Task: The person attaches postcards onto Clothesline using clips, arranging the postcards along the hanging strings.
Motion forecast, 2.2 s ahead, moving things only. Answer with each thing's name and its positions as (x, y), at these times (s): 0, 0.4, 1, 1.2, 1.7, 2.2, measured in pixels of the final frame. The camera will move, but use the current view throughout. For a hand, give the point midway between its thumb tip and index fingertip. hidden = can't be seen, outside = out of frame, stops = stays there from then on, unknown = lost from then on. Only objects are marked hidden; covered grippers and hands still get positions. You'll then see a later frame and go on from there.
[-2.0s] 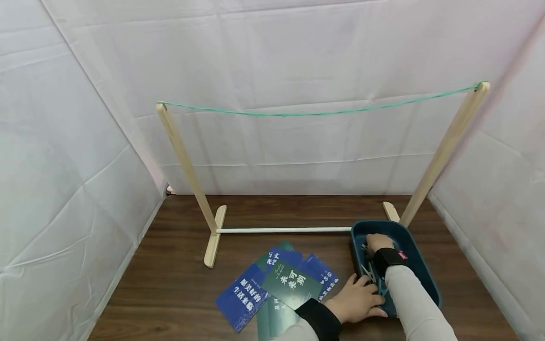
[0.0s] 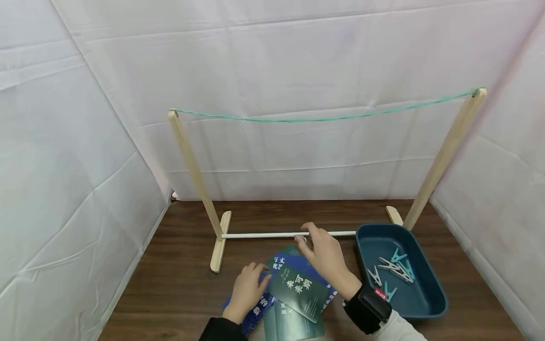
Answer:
blue postcard with two rows of large white characters: (255, 309) (256, 302) (252, 290) (252, 282) (250, 245) (248, 213)
gray clothespin: (301, 238) (297, 245) (298, 249) (299, 248) (299, 244) (296, 237)
left hand: (273, 269) (261, 288) (252, 276) (251, 266) (247, 238) (241, 215)
right hand: (301, 232) (293, 236) (294, 241) (295, 244) (294, 243) (289, 233)

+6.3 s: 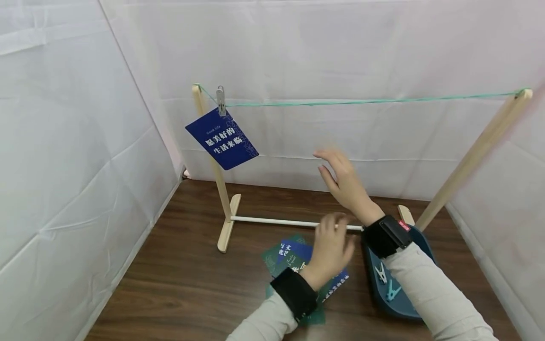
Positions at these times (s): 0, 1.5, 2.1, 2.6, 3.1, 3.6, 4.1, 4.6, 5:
dark green postcard with four large characters: (306, 277) (306, 277) (306, 277) (306, 277) (306, 277) (306, 277) (311, 283) (303, 281) (292, 270)
left hand: (351, 225) (401, 305) (400, 306) (404, 299) (362, 268) (308, 250) (291, 253) (287, 255) (282, 249)
right hand: (317, 160) (398, 238) (400, 249) (395, 241) unknown

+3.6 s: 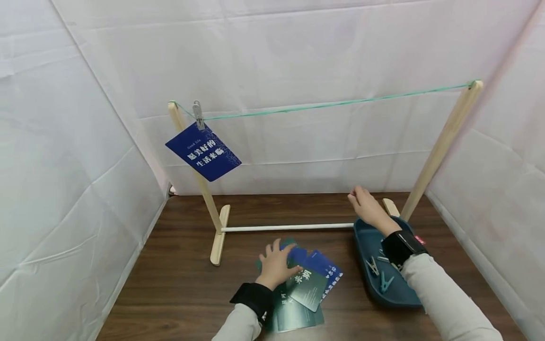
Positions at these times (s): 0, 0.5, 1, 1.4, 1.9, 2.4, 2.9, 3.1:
dark green postcard with four large characters: (305, 286) (304, 285) (296, 284) (284, 275) (279, 261) (283, 239) (267, 201) (255, 179)
turquoise clothespin: hidden (320, 210) (312, 216) (313, 217) (315, 213) (314, 221) (309, 194) (305, 167)
left hand: (300, 253) (284, 257) (280, 260) (275, 254) (272, 232) (273, 222) (255, 198) (245, 183)
right hand: (349, 197) (311, 207) (303, 214) (304, 216) (309, 211) (304, 217) (299, 189) (294, 171)

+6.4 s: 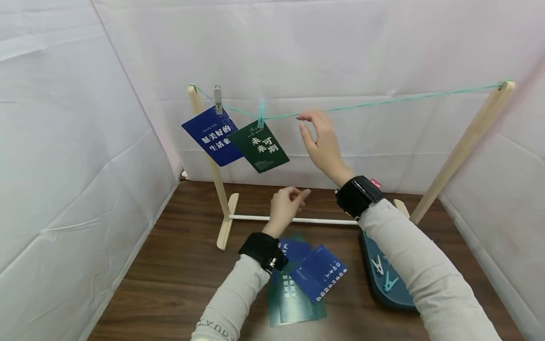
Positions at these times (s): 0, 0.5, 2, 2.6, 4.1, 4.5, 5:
blue postcard with vertical text along its edge: (318, 274) (318, 274) (318, 274) (318, 274) (318, 274) (318, 274) (330, 266)
gray clothespin: hidden hidden hidden hidden hidden (337, 198) (322, 193)

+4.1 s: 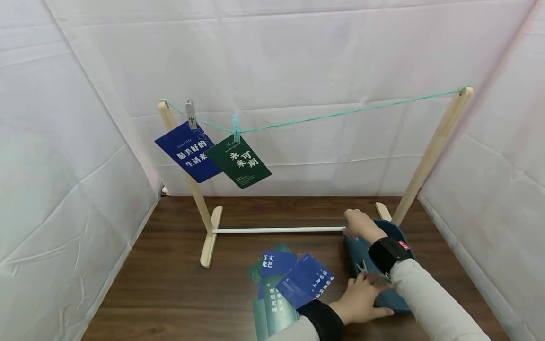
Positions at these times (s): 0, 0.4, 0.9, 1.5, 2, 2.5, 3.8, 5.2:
blue postcard with vertical text along its edge: (305, 281) (305, 281) (312, 284) (307, 267) (299, 237) (288, 200) (273, 160) (273, 161)
gray clothespin: hidden (321, 210) (302, 206) (298, 214) (320, 193) (322, 197) (285, 116) (280, 122)
left hand: (390, 292) (337, 262) (307, 268) (303, 256) (294, 234) (285, 204) (272, 168) (273, 169)
right hand: (344, 226) (318, 207) (302, 202) (299, 207) (317, 190) (314, 190) (287, 108) (279, 114)

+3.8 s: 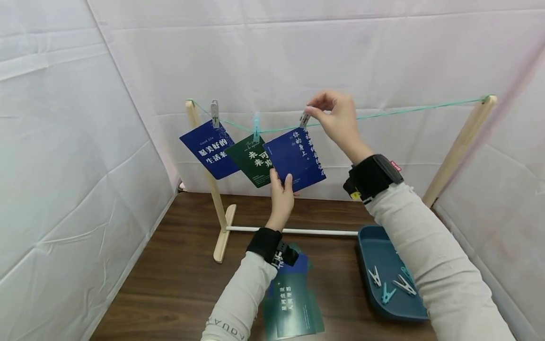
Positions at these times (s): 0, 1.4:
right hand: (307, 110) (298, 117)

